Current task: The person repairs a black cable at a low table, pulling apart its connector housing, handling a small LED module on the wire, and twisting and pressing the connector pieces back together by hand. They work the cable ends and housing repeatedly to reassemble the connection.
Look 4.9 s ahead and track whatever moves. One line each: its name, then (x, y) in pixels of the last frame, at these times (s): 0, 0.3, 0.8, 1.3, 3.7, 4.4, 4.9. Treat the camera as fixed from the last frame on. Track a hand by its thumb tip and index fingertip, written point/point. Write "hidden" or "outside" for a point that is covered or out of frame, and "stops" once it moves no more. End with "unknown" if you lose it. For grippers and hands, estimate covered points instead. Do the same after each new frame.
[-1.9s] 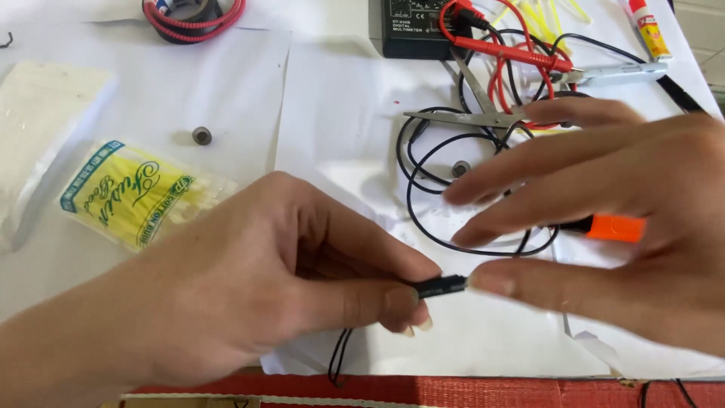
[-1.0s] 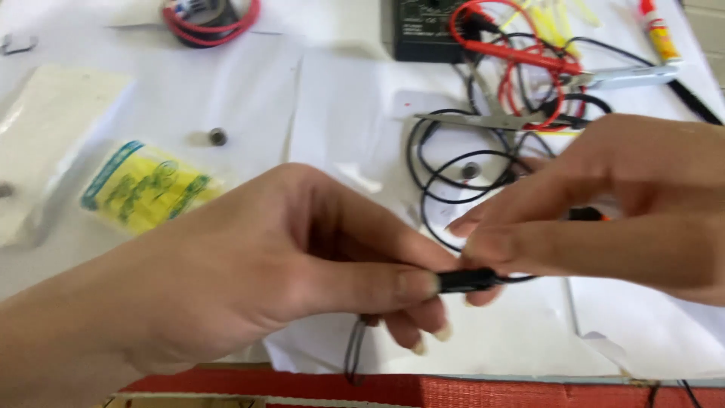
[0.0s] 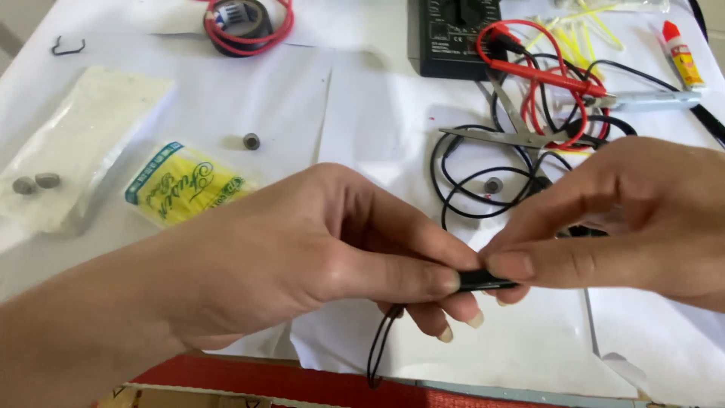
black cable with connector housing: (478, 280) (465, 281) (454, 281) (436, 284) (569, 304) (580, 407) outside
left hand: (441, 292)/(479, 280) (428, 296)/(466, 287) (425, 300)/(465, 291) (423, 266)/(454, 265) (556, 348)/(560, 296) (544, 378)/(557, 349) outside
right hand: (513, 280)/(491, 294) (498, 284)/(490, 300) (485, 288)/(474, 319) (485, 285)/(472, 306) unknown

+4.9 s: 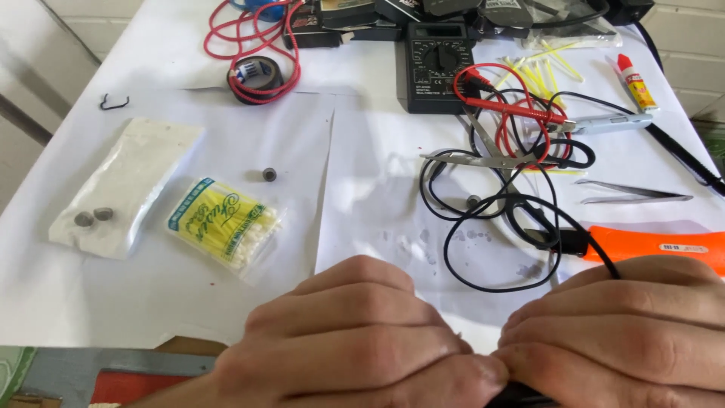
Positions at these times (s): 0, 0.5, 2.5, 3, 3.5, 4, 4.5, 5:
black cable with connector housing: (519, 394) (517, 387) (550, 334) (529, 304) (464, 214) (526, 207) (668, 242) (698, 332)
left hand: (490, 393)/(489, 392) (497, 407)/(502, 385) (338, 330)/(336, 332) unknown
right hand: (507, 389)/(516, 376) outside/(513, 360) unknown

